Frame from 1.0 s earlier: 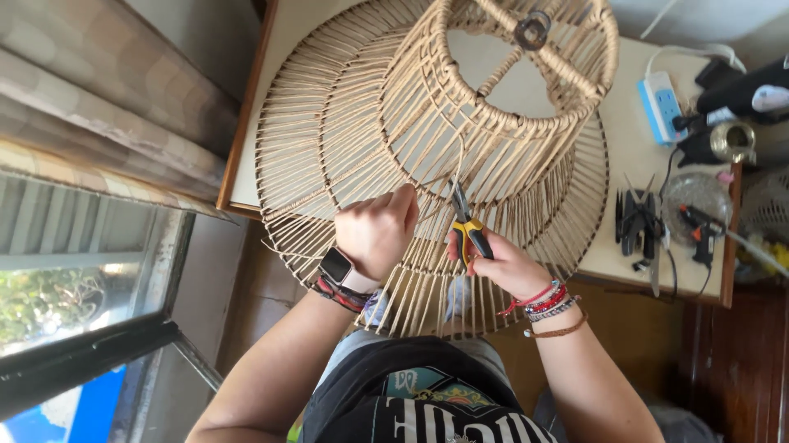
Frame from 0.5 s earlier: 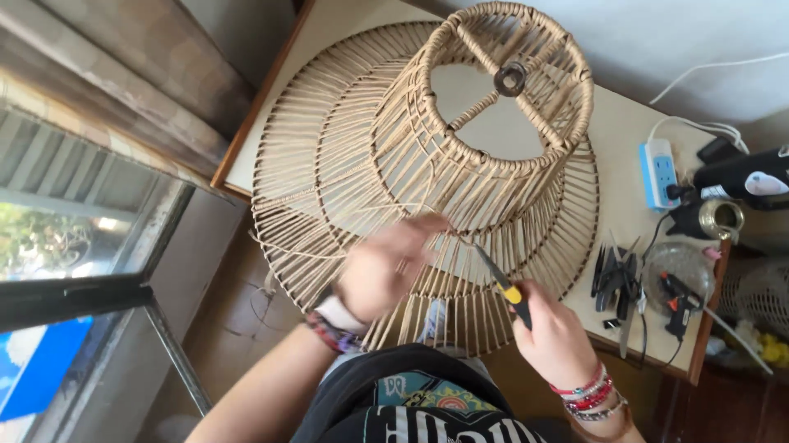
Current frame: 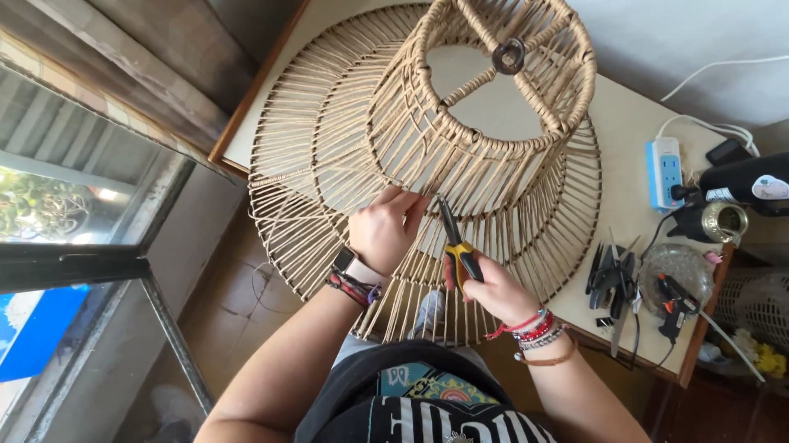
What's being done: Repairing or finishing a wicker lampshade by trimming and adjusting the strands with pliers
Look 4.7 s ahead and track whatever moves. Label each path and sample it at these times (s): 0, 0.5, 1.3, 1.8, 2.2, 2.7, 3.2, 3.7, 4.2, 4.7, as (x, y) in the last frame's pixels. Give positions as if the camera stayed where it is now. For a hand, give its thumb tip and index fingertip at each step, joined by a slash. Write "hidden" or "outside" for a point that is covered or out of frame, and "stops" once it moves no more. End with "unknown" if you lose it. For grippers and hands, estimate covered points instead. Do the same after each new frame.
yellow and black pliers: (457, 245) (527, 286) (537, 254) (515, 237) (569, 240) (543, 221) (605, 207) (574, 237) (469, 263) (447, 273)
loose wicker strand: (401, 185) (428, 204) (432, 198) (427, 207) (478, 215) (469, 206) (513, 187) (498, 186) (411, 190) (406, 211)
left hand: (427, 202)/(421, 206) (450, 235)/(454, 229) (453, 217)/(452, 214) (478, 213)/(473, 217) (488, 218)/(486, 213) (499, 203)/(492, 208) (529, 190)/(527, 170) (563, 117)/(515, 120) (454, 144)/(430, 127) (404, 221)/(418, 203)
right hand: (465, 288)/(445, 262) (525, 316)/(522, 296) (545, 277)/(538, 265) (536, 269)/(505, 250) (570, 267)/(563, 241) (571, 249)/(541, 246) (604, 235)/(594, 223) (577, 259)/(561, 251) (471, 283)/(464, 277) (448, 292)/(439, 274)

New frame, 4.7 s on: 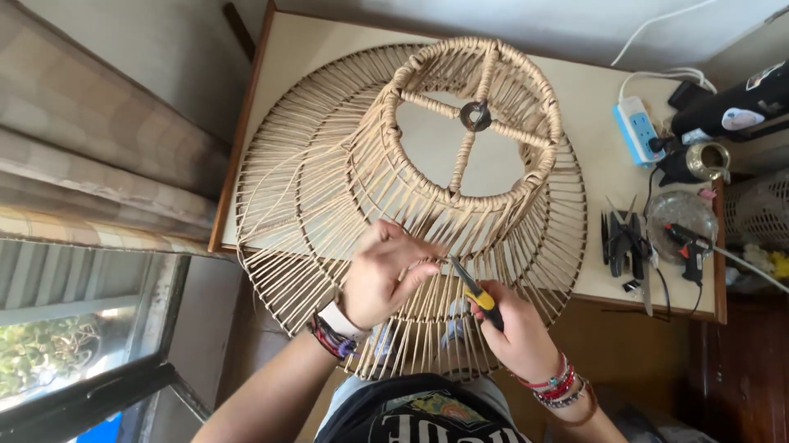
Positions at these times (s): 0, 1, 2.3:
yellow and black pliers: (480, 295) (499, 298) (513, 260)
loose wicker strand: (425, 252) (439, 252) (446, 244)
left hand: (435, 271)/(438, 246) (457, 268)/(453, 270) (477, 250)/(468, 260)
right hand: (486, 313)/(472, 298) (512, 327)/(498, 305) (544, 284)/(516, 287)

